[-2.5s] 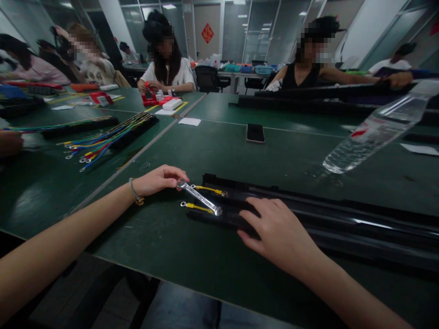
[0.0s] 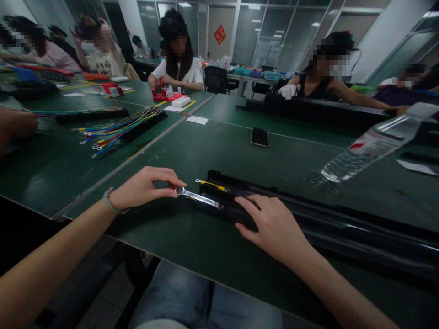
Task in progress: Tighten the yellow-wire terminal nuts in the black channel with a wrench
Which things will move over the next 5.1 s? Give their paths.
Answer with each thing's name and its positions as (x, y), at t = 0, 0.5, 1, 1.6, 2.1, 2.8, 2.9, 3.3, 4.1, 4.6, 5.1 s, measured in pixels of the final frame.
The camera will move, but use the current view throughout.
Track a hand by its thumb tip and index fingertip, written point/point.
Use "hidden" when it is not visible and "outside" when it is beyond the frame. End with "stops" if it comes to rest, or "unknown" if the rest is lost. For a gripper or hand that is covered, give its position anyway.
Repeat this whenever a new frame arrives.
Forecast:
silver combination wrench: (201, 198) (207, 189) (204, 191) (199, 199) (204, 191) (200, 197) (202, 194) (204, 192) (199, 198) (204, 191) (201, 195)
left hand: (178, 195)/(186, 189) (191, 175)/(198, 171) (186, 182)/(192, 178) (173, 201)/(180, 189) (185, 181)/(191, 177) (175, 196)/(180, 185) (178, 190)/(184, 182) (185, 181)/(191, 177) (172, 199)/(180, 187) (186, 181)/(192, 177) (177, 192)/(183, 182)
right hand: (240, 222)/(237, 199) (234, 221)/(237, 195) (225, 221)/(230, 199) stops

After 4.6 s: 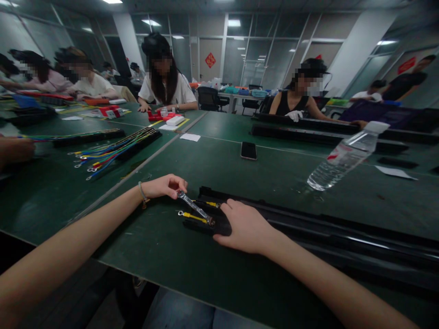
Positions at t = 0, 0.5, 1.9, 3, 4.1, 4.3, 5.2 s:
silver combination wrench: (195, 207) (193, 212) (194, 209) (196, 208) (193, 212) (196, 208) (190, 218)
left hand: (178, 199)/(184, 194) (169, 211)/(175, 200) (173, 205)/(178, 197) (179, 198)/(183, 194) (171, 210)/(177, 200) (176, 202)/(182, 196) (160, 228)/(169, 211)

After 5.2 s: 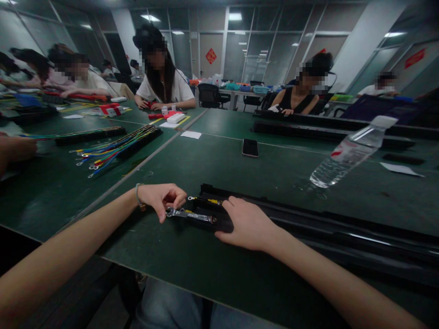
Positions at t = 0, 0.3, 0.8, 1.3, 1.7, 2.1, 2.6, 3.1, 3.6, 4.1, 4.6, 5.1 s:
silver combination wrench: (191, 215) (192, 212) (197, 205) (194, 209) (192, 214) (193, 212) (198, 204) (194, 210) (192, 212) (197, 204) (197, 206) (192, 213)
left hand: (162, 225)/(171, 208) (166, 217)/(173, 204) (180, 198)/(184, 192) (173, 208)/(177, 198) (165, 224)/(172, 206) (169, 215)/(174, 202) (181, 197)/(184, 191) (171, 211)/(176, 199) (167, 219)/(173, 203) (181, 197)/(184, 191) (179, 201)/(181, 194) (165, 221)/(174, 205)

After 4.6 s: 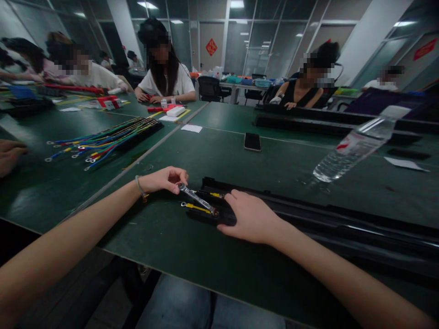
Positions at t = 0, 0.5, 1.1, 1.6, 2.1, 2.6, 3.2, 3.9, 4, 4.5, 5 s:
silver combination wrench: (198, 199) (194, 206) (196, 202) (198, 199) (196, 202) (193, 207) (195, 204) (199, 198) (198, 199) (193, 207) (196, 203)
left hand: (180, 194)/(182, 187) (167, 214)/(175, 198) (172, 204)/(178, 193) (179, 195)/(183, 189) (174, 201)/(179, 192) (166, 216)/(175, 200) (171, 207)/(179, 195) (182, 194)/(184, 188) (180, 196)/(183, 190) (166, 215)/(176, 199) (175, 203)/(181, 192)

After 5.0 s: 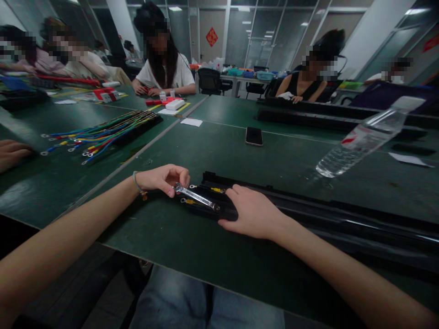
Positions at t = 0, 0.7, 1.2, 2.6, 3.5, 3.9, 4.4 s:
silver combination wrench: (197, 197) (204, 189) (213, 188) (244, 199) (241, 211) stops
left hand: (175, 198)/(180, 187) (194, 182)/(201, 173) (208, 182)/(216, 174) (224, 192)/(229, 189) (204, 190)/(213, 188) (205, 195)/(212, 190) (204, 195)/(213, 190)
right hand: (221, 222)/(226, 199) (217, 210)/(224, 194) (212, 183)/(218, 186) (261, 207)/(259, 205) (251, 203)/(262, 229) (251, 204)/(269, 226) (253, 204)/(271, 226)

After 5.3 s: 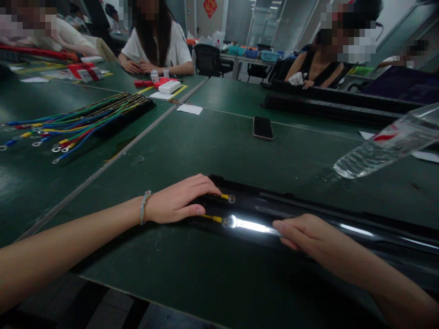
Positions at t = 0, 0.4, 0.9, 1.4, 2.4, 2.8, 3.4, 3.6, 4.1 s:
right hand: (273, 223)/(297, 249) (270, 228)/(274, 231) (290, 233)/(269, 226) (292, 232)/(276, 234) (290, 240)/(272, 233) (288, 241)/(269, 231) (291, 233)/(273, 229) (288, 233)/(271, 228) (285, 236)/(269, 230)

